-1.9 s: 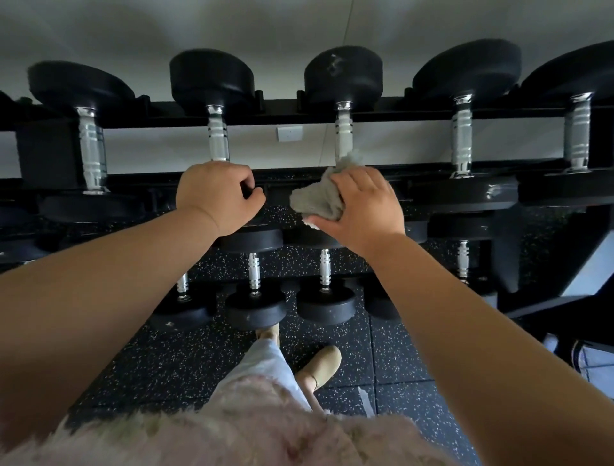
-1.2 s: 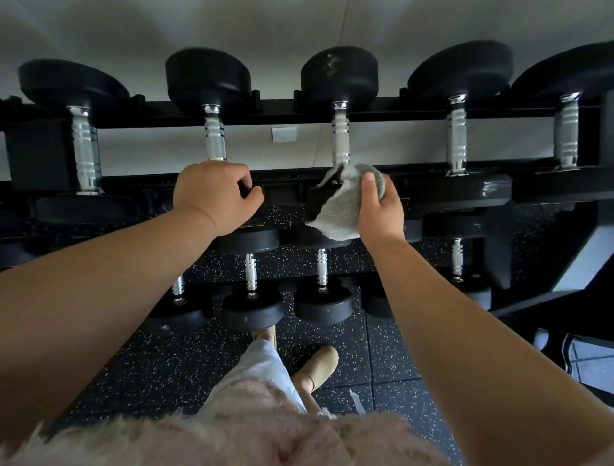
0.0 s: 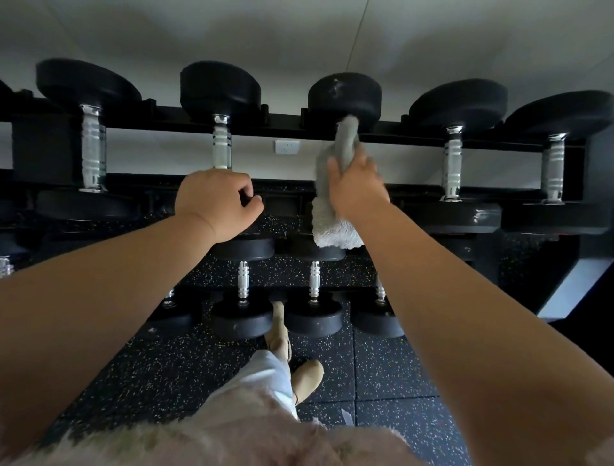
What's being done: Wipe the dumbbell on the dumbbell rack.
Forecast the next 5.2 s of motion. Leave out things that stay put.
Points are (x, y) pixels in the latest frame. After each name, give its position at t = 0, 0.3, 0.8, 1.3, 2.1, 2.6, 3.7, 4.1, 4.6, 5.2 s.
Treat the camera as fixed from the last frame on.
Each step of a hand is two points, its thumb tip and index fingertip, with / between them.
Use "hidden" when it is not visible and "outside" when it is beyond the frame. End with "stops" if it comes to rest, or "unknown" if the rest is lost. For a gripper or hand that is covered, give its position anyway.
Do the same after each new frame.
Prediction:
gray cleaning cloth: (333, 192) (334, 200) (334, 183) (333, 180) (348, 172) (343, 100) (352, 88) (316, 85) (305, 92) (336, 108)
left hand: (260, 195)/(250, 200) (260, 196)/(251, 200) (259, 195)/(249, 202) (259, 195)/(248, 202) (258, 196)/(250, 201) (256, 185)/(245, 169) (249, 176)/(226, 145) (249, 174)/(229, 150) (249, 175)/(227, 150) (248, 173)/(231, 158)
right hand: (332, 156)/(360, 144) (332, 173)/(354, 177) (325, 174)/(339, 184) (325, 167)/(335, 177) (356, 164)/(358, 176) (348, 74)/(393, 42) (348, 88)/(354, 79) (309, 82)/(314, 41) (292, 104)/(304, 99) (310, 89)/(307, 80)

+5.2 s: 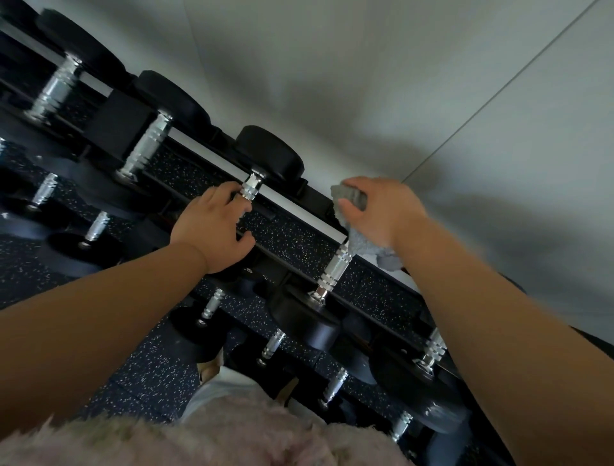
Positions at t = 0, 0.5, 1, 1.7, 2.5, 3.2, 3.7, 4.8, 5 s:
gray cleaning cloth: (356, 223) (369, 224) (365, 221) (345, 205) (376, 221) (440, 342) (433, 368) (396, 380) (430, 395)
left hand: (250, 234)/(246, 212) (247, 234)/(244, 214) (245, 234)/(242, 220) (245, 236)/(240, 225) (254, 237)/(247, 225) (346, 312)/(344, 292) (356, 320)/(348, 307) (347, 301)/(335, 294) (346, 301)/(334, 296)
right hand: (339, 197)/(346, 184) (373, 215)/(386, 204) (358, 206)/(372, 195) (332, 202)/(362, 184) (409, 214)/(406, 224) (500, 336)/(492, 317) (448, 383)/(423, 371) (408, 395)/(407, 367) (444, 408)/(446, 387)

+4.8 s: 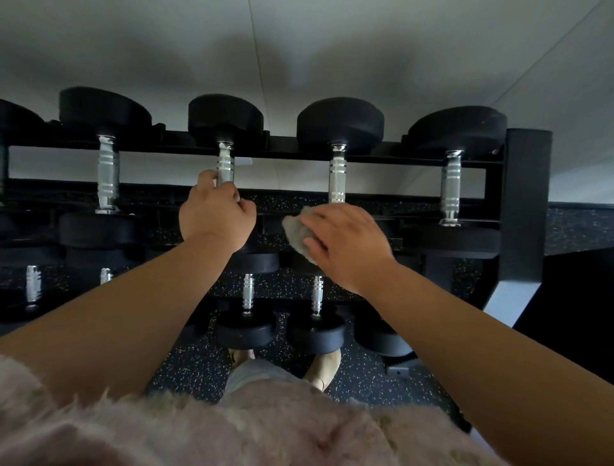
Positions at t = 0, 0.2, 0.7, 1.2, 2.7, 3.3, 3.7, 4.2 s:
gray cleaning cloth: (300, 233) (335, 230) (320, 234) (342, 230) (291, 230) (284, 230) (330, 222) (332, 192)
right hand: (311, 237)/(308, 220) (344, 230)/(348, 218) (319, 227)/(323, 212) (334, 217)/(335, 211) (286, 238)/(298, 213) (282, 235)/(292, 213) (330, 169)/(349, 181) (335, 191)/(375, 172)

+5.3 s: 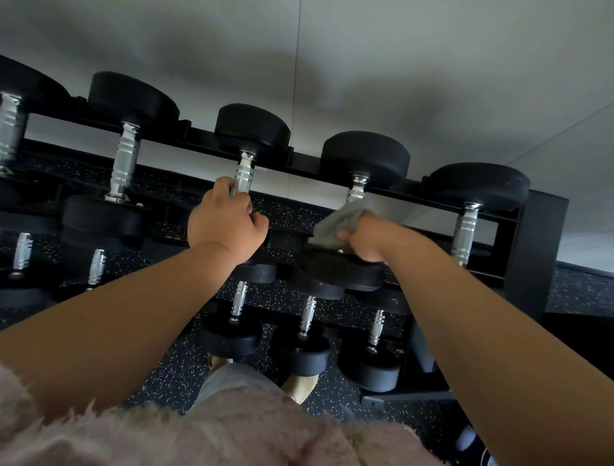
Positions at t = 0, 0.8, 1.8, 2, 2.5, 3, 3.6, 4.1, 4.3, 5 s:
gray cleaning cloth: (338, 227) (345, 236) (351, 229) (355, 237) (492, 290) (455, 285) (492, 291) (455, 292) (501, 310) (497, 314)
left hand: (255, 215)/(244, 219) (254, 215)/(244, 219) (252, 212)/(242, 214) (269, 227)/(264, 219) (387, 258)/(376, 247) (387, 240)/(364, 265) (381, 236)/(362, 256) stops
right hand: (341, 231)/(351, 223) (372, 246)/(367, 235) (344, 266)/(352, 253) (369, 280)/(361, 256) (536, 291)/(531, 322) (451, 302)/(462, 279) (498, 292)/(492, 276) (453, 300)/(459, 276) (504, 302)/(507, 283) (490, 311)/(487, 301)

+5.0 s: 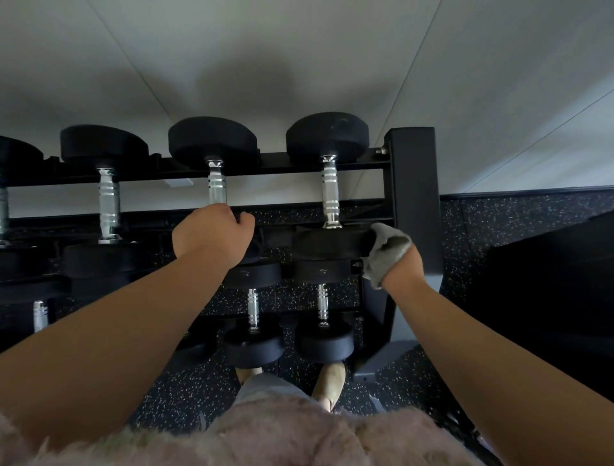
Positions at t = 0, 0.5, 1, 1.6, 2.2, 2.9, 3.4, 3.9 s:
gray cleaning cloth: (385, 253) (338, 248) (282, 255) (320, 190) (313, 176) (325, 207) (348, 161) (307, 145)
right hand: (377, 251)/(375, 243) (331, 238)/(343, 214) (280, 260)/(283, 237) (332, 165)/(344, 174) (306, 158)/(318, 179) (323, 190)/(333, 202) (372, 134)/(367, 143) (317, 126)/(319, 115)

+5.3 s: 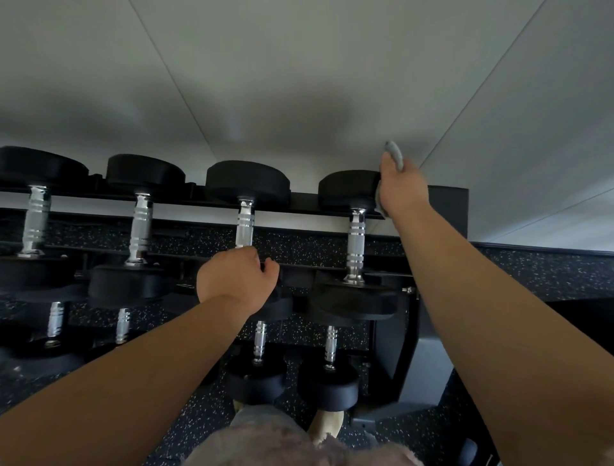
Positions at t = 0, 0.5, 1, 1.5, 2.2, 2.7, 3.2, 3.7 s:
gray cleaning cloth: (391, 165) (329, 177) (379, 199) (329, 288) (305, 413) outside (337, 399) (336, 392)
left hand: (268, 256)/(256, 275) (268, 256)/(257, 275) (267, 256)/(254, 274) (268, 256)/(254, 272) (228, 310)/(222, 285) (186, 445)/(189, 431) (255, 383)/(247, 368) (275, 372)/(267, 358)
right hand: (386, 152)/(381, 167) (327, 189)/(347, 172) (370, 213)/(384, 185) (315, 305)/(331, 279) (311, 408)/(320, 384) (341, 465)/(347, 458) (325, 418)/(338, 387) (324, 403)/(344, 376)

